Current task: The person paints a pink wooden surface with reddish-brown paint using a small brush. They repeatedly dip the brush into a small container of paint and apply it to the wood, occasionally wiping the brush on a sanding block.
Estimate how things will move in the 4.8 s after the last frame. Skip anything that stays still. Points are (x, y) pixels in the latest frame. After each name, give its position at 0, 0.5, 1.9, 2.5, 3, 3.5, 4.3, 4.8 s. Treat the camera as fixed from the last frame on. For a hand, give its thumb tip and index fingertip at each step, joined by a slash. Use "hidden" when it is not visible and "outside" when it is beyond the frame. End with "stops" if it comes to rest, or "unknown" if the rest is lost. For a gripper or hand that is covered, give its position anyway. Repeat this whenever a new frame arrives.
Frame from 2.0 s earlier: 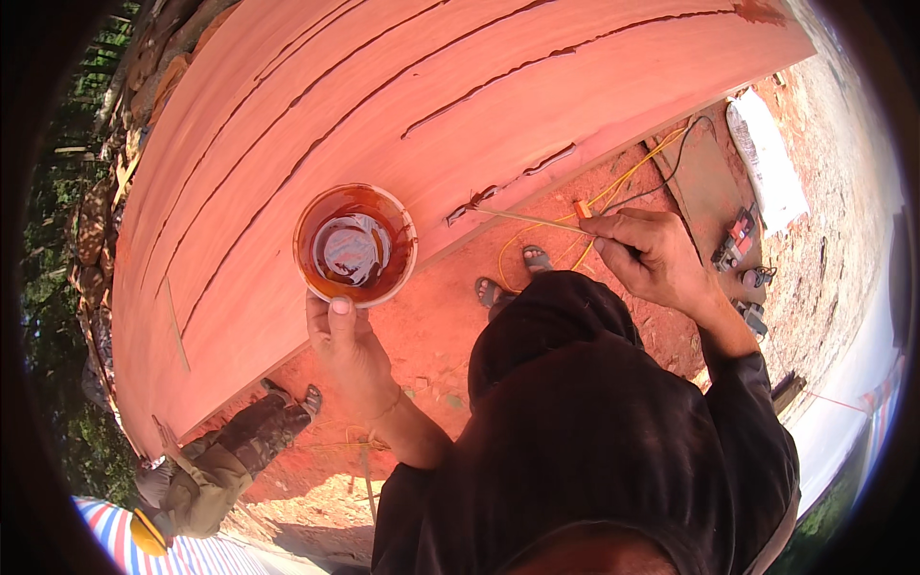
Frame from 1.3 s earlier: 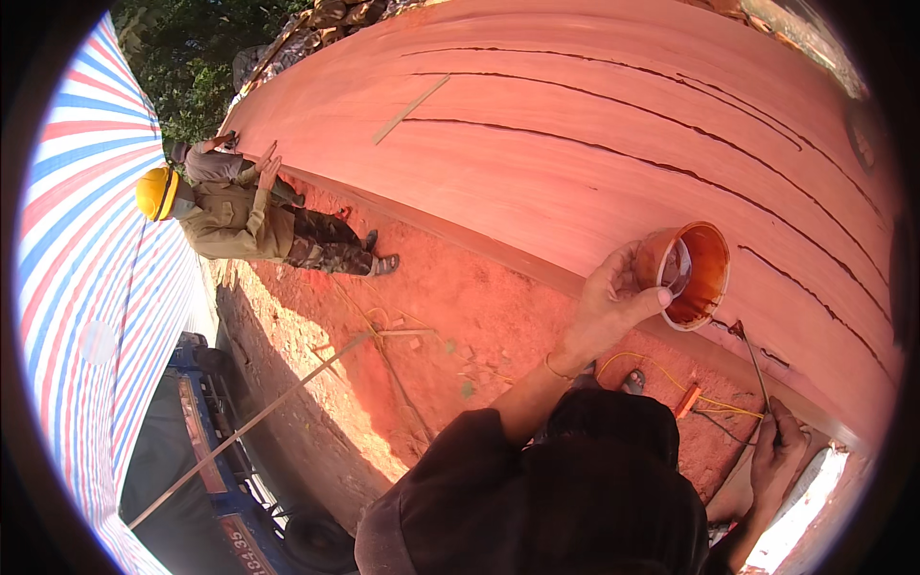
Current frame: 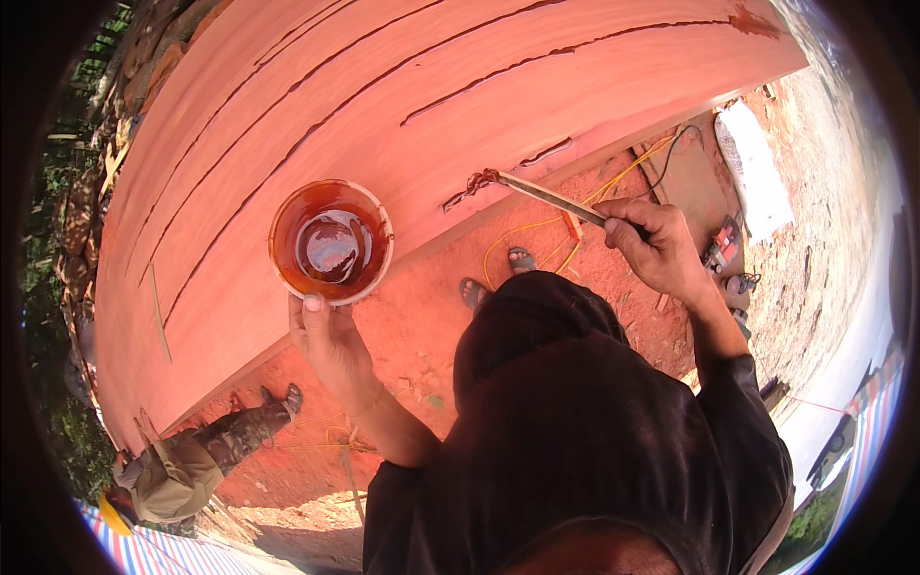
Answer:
plastic cup of reddish-brown paint: (331, 243) (323, 241) (316, 234) (355, 212) (477, 171) (531, 153) (293, 259) (305, 246)
flat bamboo applicator stick: (558, 201) (556, 208) (561, 213) (602, 185) (559, 215) (559, 229) (524, 217) (526, 217)
left hand: (308, 295)/(304, 261) (299, 293)/(299, 259) (291, 288)/(293, 248) (339, 257)/(327, 217) (411, 200)/(420, 155) (434, 146)/(435, 107) (254, 319)/(262, 280) (267, 302)/(282, 267)
right hand: (611, 223)/(598, 211) (604, 232)/(592, 221) (611, 246)/(592, 238) (644, 215)/(631, 207) (607, 240)/(588, 236) (582, 243)/(564, 238) (581, 242)/(562, 242) (585, 237)/(566, 233)

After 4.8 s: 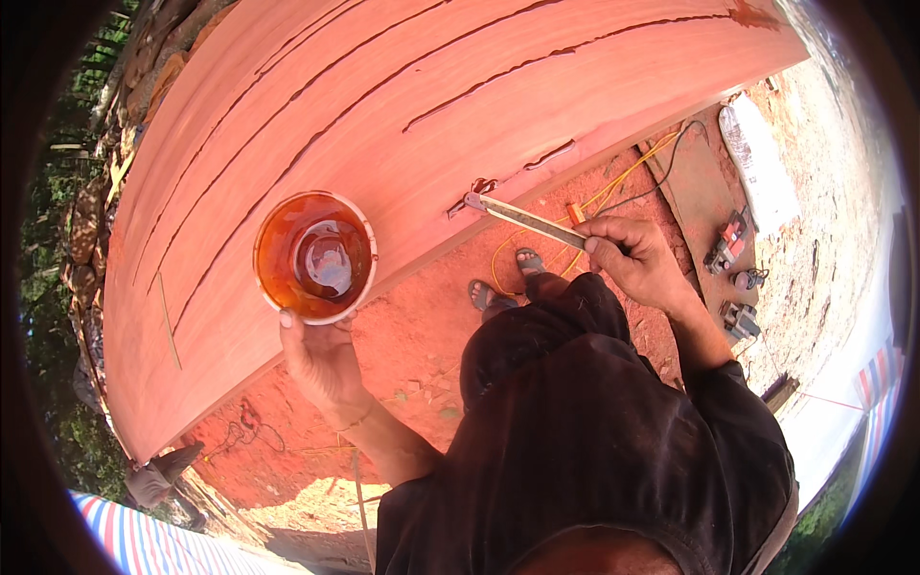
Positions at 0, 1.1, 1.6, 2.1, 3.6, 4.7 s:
plastic cup of reddish-brown paint: (315, 257) (322, 253) (309, 262) (319, 255) (409, 198) (454, 181)
flat bamboo applicator stick: (535, 223) (558, 193) (536, 205) (581, 179) (647, 60) (646, 53)
left hand: (279, 315)/(292, 279) (286, 308)/(297, 272) (279, 310)/(288, 279) (283, 304)/(293, 269) (398, 255)/(364, 213) (445, 233)/(396, 193)
right hand: (594, 242)/(574, 238) (616, 211)/(603, 204) (599, 222)/(581, 204) (638, 202)/(621, 193) (690, 74)/(676, 66) (699, 80)/(686, 65)

